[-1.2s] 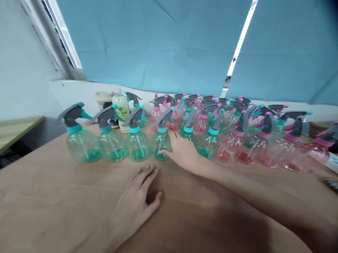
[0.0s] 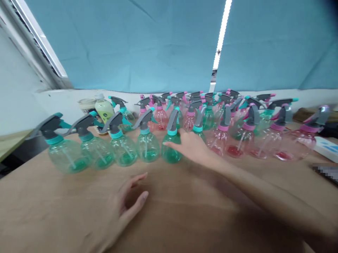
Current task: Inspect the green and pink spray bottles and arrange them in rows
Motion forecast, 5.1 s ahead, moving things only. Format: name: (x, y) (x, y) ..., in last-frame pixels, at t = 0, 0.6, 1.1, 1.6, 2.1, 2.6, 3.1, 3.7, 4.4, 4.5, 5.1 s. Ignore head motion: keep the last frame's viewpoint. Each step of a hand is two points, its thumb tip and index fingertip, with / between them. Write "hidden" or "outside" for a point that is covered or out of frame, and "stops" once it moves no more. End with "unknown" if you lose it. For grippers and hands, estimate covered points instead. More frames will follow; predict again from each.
green spray bottle with grey trigger head: (172, 139) (215, 188) (234, 167) (229, 161) (232, 157) (228, 157) (230, 155) (230, 155) (229, 158) (228, 157) (231, 156)
left hand: (143, 189)/(144, 177) (221, 171)/(204, 143) (216, 156)/(221, 141) (211, 156)/(219, 149) (214, 157)/(220, 153) (212, 154)/(212, 155) (214, 153)/(214, 155) (213, 153)/(216, 144) (210, 157)/(217, 151) (210, 156)/(217, 150) (212, 154)/(218, 139)
right hand: (165, 142)/(178, 138) (185, 203)/(188, 174) (216, 201)/(207, 171) (220, 204)/(205, 167) (219, 200)/(205, 168) (219, 196)/(206, 168) stops

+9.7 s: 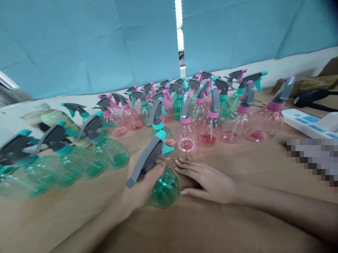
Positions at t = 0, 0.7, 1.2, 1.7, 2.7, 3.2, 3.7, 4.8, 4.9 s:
green spray bottle with grey trigger head: (160, 174) (160, 173) (160, 174) (160, 174) (160, 174) (160, 174) (160, 174) (155, 177) (155, 179)
left hand: (165, 161)/(170, 145) (165, 159)/(172, 156) (163, 162)/(171, 153) unknown
right hand: (183, 197)/(175, 167) (183, 197)/(175, 169) (184, 198)/(176, 167) (184, 198)/(176, 167) (184, 197)/(176, 168) (183, 198)/(176, 167) (183, 197)/(175, 168) (175, 220)/(167, 170) (164, 223)/(160, 168)

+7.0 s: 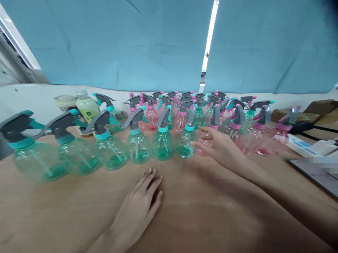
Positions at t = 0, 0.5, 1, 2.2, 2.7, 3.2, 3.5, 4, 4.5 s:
green spray bottle with grey trigger head: (187, 136) (187, 134) (197, 152) (218, 176) (209, 166) (211, 167) (212, 167) (210, 165) (208, 167)
left hand: (160, 192)/(162, 177) (159, 191)/(160, 174) (171, 181)/(165, 160) (235, 163)/(241, 144) (215, 157)/(222, 142) unknown
right hand: (195, 142)/(198, 128) (182, 136)/(190, 123) (192, 160)/(196, 147) (213, 216)/(211, 168) (226, 189)/(215, 161) (222, 181)/(213, 162) stops

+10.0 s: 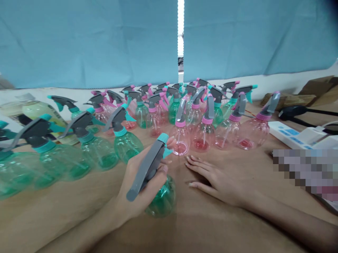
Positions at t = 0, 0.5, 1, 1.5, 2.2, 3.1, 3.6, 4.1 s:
left hand: (165, 165)/(169, 156) (165, 165)/(172, 146) (165, 166)/(175, 149) (163, 169)/(172, 159) (163, 171)/(174, 158) (164, 171)/(167, 162) (164, 171)/(172, 159) (167, 173)/(183, 157)

